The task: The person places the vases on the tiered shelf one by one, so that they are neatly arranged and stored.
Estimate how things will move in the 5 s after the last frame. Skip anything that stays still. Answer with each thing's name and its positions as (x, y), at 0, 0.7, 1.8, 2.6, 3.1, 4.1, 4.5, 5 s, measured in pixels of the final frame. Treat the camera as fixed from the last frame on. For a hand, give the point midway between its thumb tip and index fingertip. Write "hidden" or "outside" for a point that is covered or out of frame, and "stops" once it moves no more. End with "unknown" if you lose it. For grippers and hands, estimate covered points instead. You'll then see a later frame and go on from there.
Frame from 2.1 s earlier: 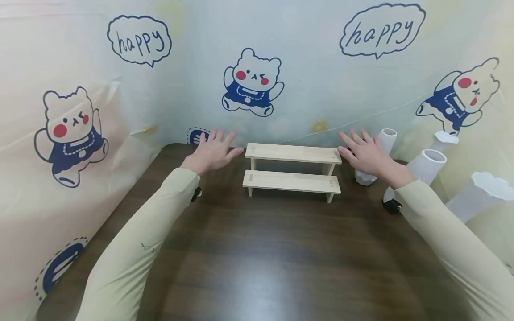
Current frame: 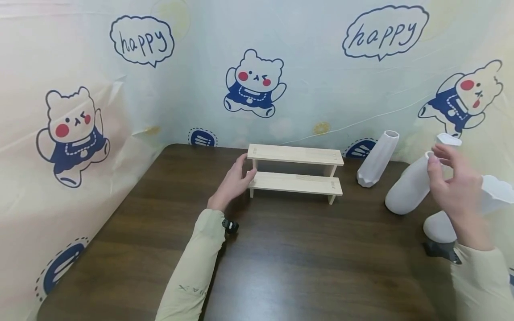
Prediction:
white vase with scalloped flared rim: (463, 211) (463, 211) (464, 210) (461, 208) (455, 206) (417, 196) (401, 186) (385, 179)
right hand: (428, 150) (495, 159) (479, 177) (472, 176) (467, 172) (423, 165) (408, 153) (389, 147)

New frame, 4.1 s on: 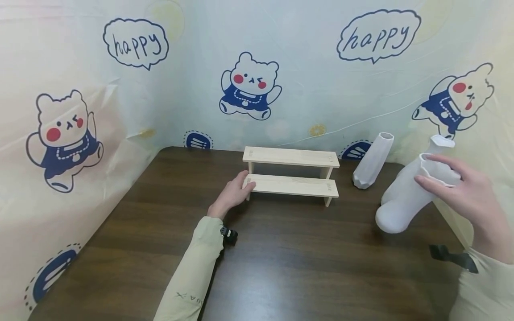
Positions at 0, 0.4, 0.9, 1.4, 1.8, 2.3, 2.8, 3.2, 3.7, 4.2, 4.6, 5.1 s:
white vase with scalloped flared rim: (412, 198) (396, 188) (379, 181) (365, 178) (352, 174) (339, 169) (324, 164) (311, 165) (296, 163) (284, 161) (278, 159) (277, 157)
right hand: (418, 166) (402, 155) (384, 149) (367, 146) (354, 144) (340, 139) (324, 137) (306, 137) (286, 137) (271, 133) (264, 130) (263, 127)

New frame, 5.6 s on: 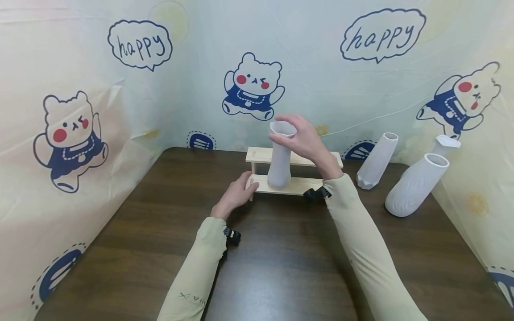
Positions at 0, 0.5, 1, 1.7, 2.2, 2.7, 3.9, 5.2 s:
right hand: (266, 127) (287, 129) (307, 141) (341, 153) (367, 153) (400, 144) (424, 148) (417, 159)

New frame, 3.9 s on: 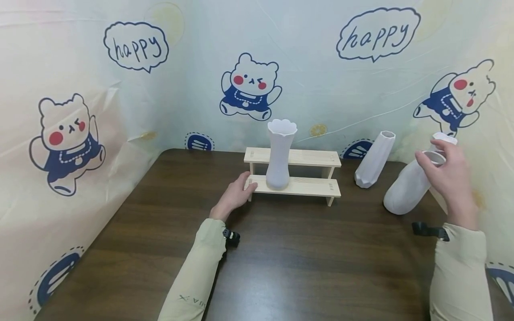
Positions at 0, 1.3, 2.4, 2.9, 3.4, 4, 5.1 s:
wide white embossed vase with round mouth: (410, 185) (411, 184) (407, 178) (402, 176) (396, 174) (392, 169) (371, 168)
right hand: (420, 146) (414, 157) (415, 149) (411, 148) (404, 147) (397, 144) (382, 145)

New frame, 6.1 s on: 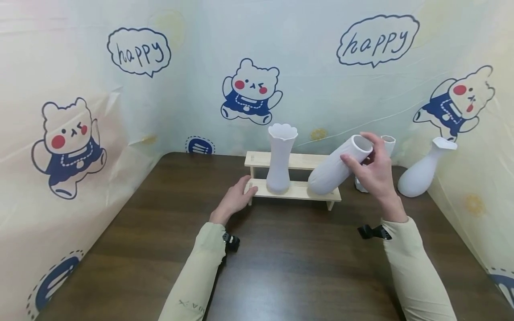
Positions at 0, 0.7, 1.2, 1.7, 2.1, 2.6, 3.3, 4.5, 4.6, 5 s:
wide white embossed vase with round mouth: (337, 168) (322, 165) (311, 163) (309, 163) stops
right hand: (346, 146) (328, 141) (311, 139) (307, 139) (304, 140) (303, 138) (309, 133) (361, 128) (364, 127) (372, 128)

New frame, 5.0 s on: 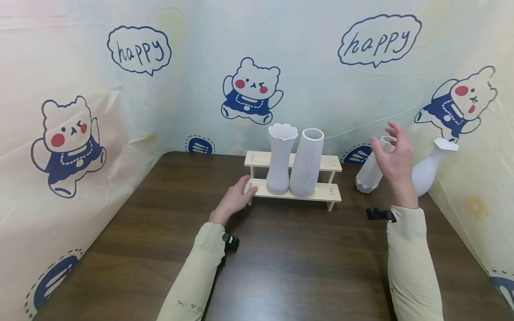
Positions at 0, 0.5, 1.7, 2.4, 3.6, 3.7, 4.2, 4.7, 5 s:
slim white faceted tapered vase: (372, 168) (372, 168) (375, 164) (375, 165) (377, 156) (378, 155) (376, 150) (375, 146) (375, 144)
right hand: (373, 129) (379, 132) (376, 141) (376, 146) (379, 136) (378, 135) (378, 130) stops

